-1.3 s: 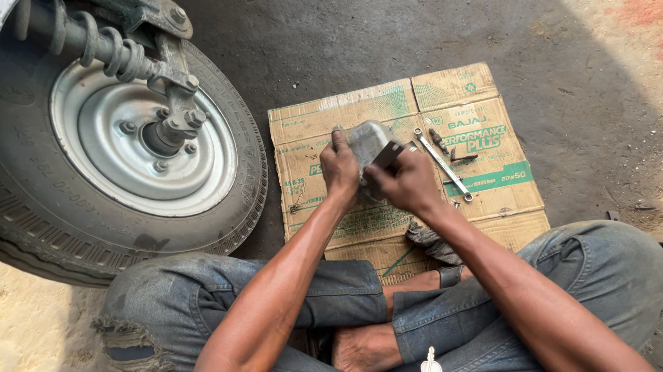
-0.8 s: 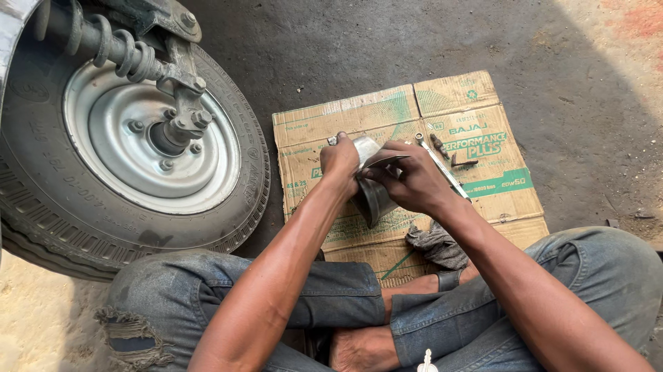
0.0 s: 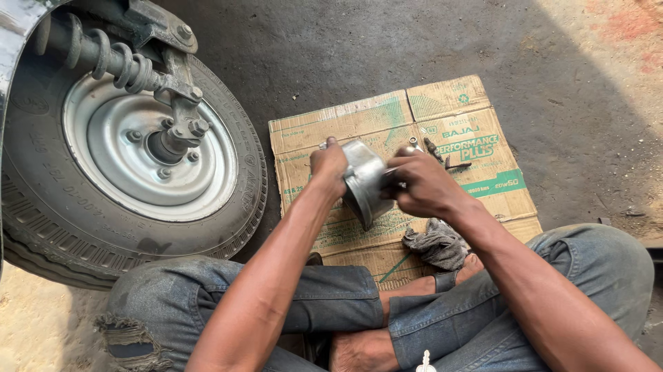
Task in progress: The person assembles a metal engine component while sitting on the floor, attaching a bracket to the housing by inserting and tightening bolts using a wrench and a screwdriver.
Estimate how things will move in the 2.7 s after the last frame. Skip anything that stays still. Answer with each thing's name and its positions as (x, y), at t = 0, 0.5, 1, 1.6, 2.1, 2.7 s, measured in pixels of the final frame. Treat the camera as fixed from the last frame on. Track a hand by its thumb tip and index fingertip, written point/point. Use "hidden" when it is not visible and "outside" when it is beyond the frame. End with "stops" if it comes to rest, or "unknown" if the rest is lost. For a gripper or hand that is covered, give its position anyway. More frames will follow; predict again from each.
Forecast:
silver metal engine cover: (367, 183) (350, 171) (334, 172) stops
flat metal strip: (391, 176) (408, 175) (402, 161) stops
dirty grey rag: (436, 244) (436, 244) (431, 223) (437, 143) (453, 135) (464, 135)
left hand: (330, 136)/(345, 155) (314, 146)/(324, 159) (319, 123)/(325, 148) (395, 149)/(411, 143) (420, 169)/(418, 169) (417, 179)/(414, 180)
right hand: (396, 190)/(384, 191) (405, 189)/(407, 191) (436, 205)/(426, 200) (426, 120)/(426, 125) (451, 116)/(460, 114) (459, 115)/(467, 117)

